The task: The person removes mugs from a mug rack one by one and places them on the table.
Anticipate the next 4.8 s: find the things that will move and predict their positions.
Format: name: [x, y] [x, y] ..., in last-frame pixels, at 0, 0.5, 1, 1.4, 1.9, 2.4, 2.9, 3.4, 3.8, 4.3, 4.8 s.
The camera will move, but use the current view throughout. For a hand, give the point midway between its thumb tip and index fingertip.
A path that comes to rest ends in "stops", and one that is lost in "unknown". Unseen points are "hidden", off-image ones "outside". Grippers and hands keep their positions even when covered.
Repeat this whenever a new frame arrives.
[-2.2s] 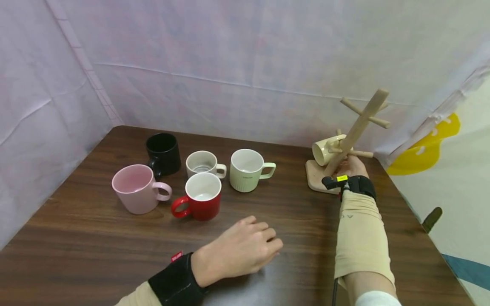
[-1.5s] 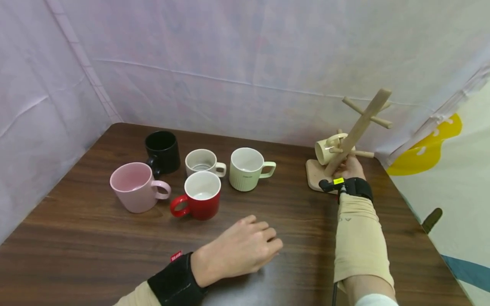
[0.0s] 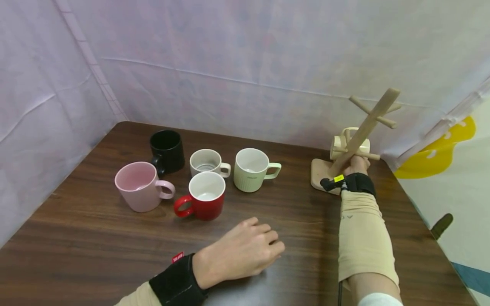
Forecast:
pale yellow mug: hidden hidden hidden [371, 161] [374, 165] [375, 169] [377, 175] [377, 177] [381, 178] [383, 177] [388, 175]
left hand: [274, 252] [275, 253] [276, 255] [278, 256] [279, 256] [281, 255] [285, 255] [286, 255] [285, 250] [282, 243] [279, 236]

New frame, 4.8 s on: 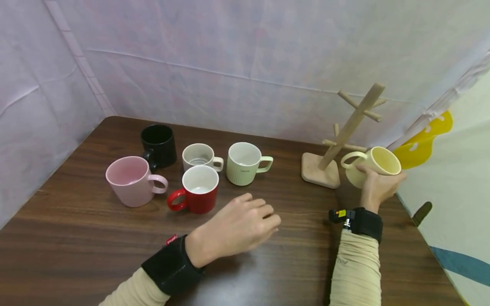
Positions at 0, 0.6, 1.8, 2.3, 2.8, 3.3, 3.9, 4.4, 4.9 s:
pale yellow mug: [374, 167] [379, 164] [372, 154] [367, 149] [361, 147] [354, 145] [340, 145] [329, 146] [319, 147]
left hand: [272, 226] [268, 218] [259, 205] [256, 199] [253, 194] [249, 189] [245, 185] [241, 181] [238, 177]
right hand: [374, 164] [379, 159] [373, 149] [367, 145] [360, 143] [354, 141] [339, 141] [327, 141] [318, 143]

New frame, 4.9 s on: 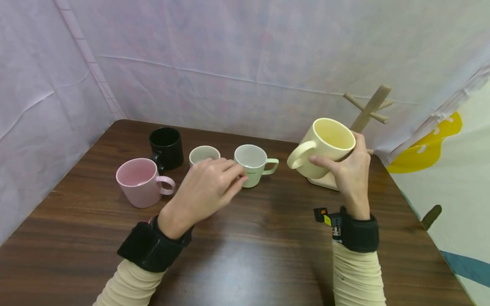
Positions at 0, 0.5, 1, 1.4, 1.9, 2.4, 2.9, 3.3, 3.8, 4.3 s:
pale yellow mug: [325, 149] [318, 149] [312, 152] [304, 153] [295, 155] [287, 158] [281, 160] [275, 162] stops
left hand: [244, 178] [240, 176] [237, 162] [236, 165] [233, 170] stops
right hand: [324, 145] [318, 145] [310, 147] [303, 149] [296, 151] [289, 154] [280, 156] [275, 157] stops

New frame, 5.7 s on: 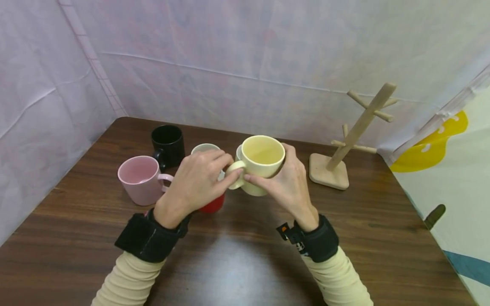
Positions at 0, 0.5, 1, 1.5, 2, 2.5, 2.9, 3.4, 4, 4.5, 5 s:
pale yellow mug: [261, 166] [260, 165] [260, 164] [257, 166] [257, 165] [257, 163] [258, 159] [259, 162] [262, 168] [263, 172] [264, 175]
left hand: [233, 172] [234, 174] [235, 171] [235, 172] [235, 171] [233, 167] [230, 165] [232, 167] [236, 170] [240, 173] [242, 175]
right hand: [259, 160] [260, 161] [261, 160] [259, 163] [258, 163] [265, 155] [289, 143] [289, 147] [300, 148] [308, 146] [313, 147]

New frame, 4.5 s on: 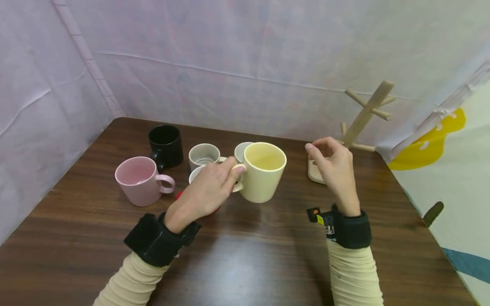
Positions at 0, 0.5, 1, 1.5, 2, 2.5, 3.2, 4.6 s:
pale yellow mug: [262, 172] [263, 175] [262, 178] [262, 182] [262, 185] [261, 188] [261, 192] [260, 195]
left hand: [238, 173] [241, 175] [240, 179] [242, 183] [243, 186] [243, 190] [245, 194] [242, 198]
right hand: [307, 145] [311, 146] [315, 147] [317, 149] [321, 150] [323, 151] [326, 153] [326, 158]

